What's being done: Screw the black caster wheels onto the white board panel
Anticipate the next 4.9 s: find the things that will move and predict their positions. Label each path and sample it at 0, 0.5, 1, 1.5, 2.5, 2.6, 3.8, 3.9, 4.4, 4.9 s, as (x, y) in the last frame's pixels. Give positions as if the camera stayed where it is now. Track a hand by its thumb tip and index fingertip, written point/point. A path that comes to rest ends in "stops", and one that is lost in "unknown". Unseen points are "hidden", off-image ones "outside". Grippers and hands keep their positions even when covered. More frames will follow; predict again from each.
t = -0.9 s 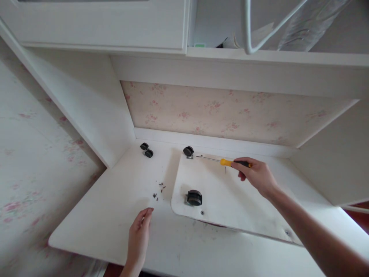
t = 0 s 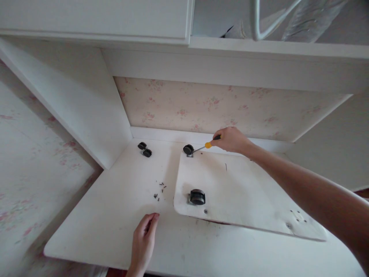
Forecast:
yellow and black screwdriver: (209, 145) (207, 144) (204, 142) (199, 137) (196, 136) (196, 135) (205, 138) (205, 138) (202, 136) (201, 137)
right hand: (211, 142)/(214, 142) (210, 140)/(212, 140) (207, 139)/(209, 138) (199, 131)/(198, 129) (187, 125)/(190, 124) (189, 126)/(192, 125) (203, 131)/(203, 131) (199, 127)/(203, 127) (198, 128)/(201, 121) (198, 131)/(202, 126)

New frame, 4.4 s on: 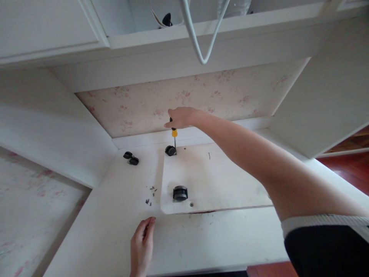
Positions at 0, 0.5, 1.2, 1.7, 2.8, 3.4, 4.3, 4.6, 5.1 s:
left hand: (154, 221)/(155, 222) (152, 220)/(153, 220) (163, 209)/(166, 216) stops
right hand: (166, 126)/(171, 118) (168, 129)/(173, 123) (167, 129)/(164, 119) (169, 130)/(169, 124) (171, 132)/(178, 126) (178, 137)/(172, 127) (176, 134)/(176, 129) (169, 128)/(178, 126) (169, 127)/(175, 123)

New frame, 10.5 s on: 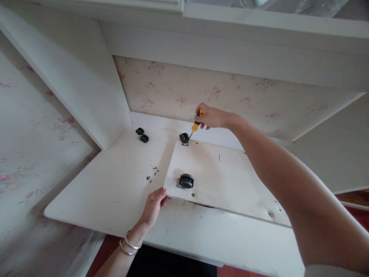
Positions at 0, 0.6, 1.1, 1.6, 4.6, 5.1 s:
left hand: (165, 190)/(166, 201) (165, 190)/(164, 204) (166, 192)/(170, 199) (166, 192)/(168, 200) (140, 140)/(138, 140) (143, 140)/(141, 140)
right hand: (193, 119)/(194, 114) (191, 119)/(192, 110) (186, 117)/(196, 111) (189, 117)/(205, 120) unknown

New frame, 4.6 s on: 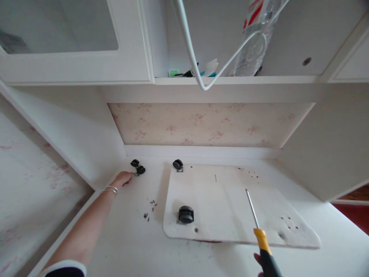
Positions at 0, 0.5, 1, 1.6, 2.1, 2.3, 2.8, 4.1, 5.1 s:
yellow and black screwdriver: hidden hidden hidden (318, 214) (293, 191) (290, 190) (291, 191) (288, 192) (290, 194)
black caster wheel: (141, 170) (141, 174) (180, 165) (261, 169) stops
left hand: (136, 173)/(133, 173) (138, 174)/(136, 173) (166, 170)/(164, 174) (254, 168)/(246, 167) (255, 176)/(248, 173) (256, 176)/(249, 174) (258, 178)/(254, 178) (261, 180)/(257, 181) (258, 177)/(256, 180)

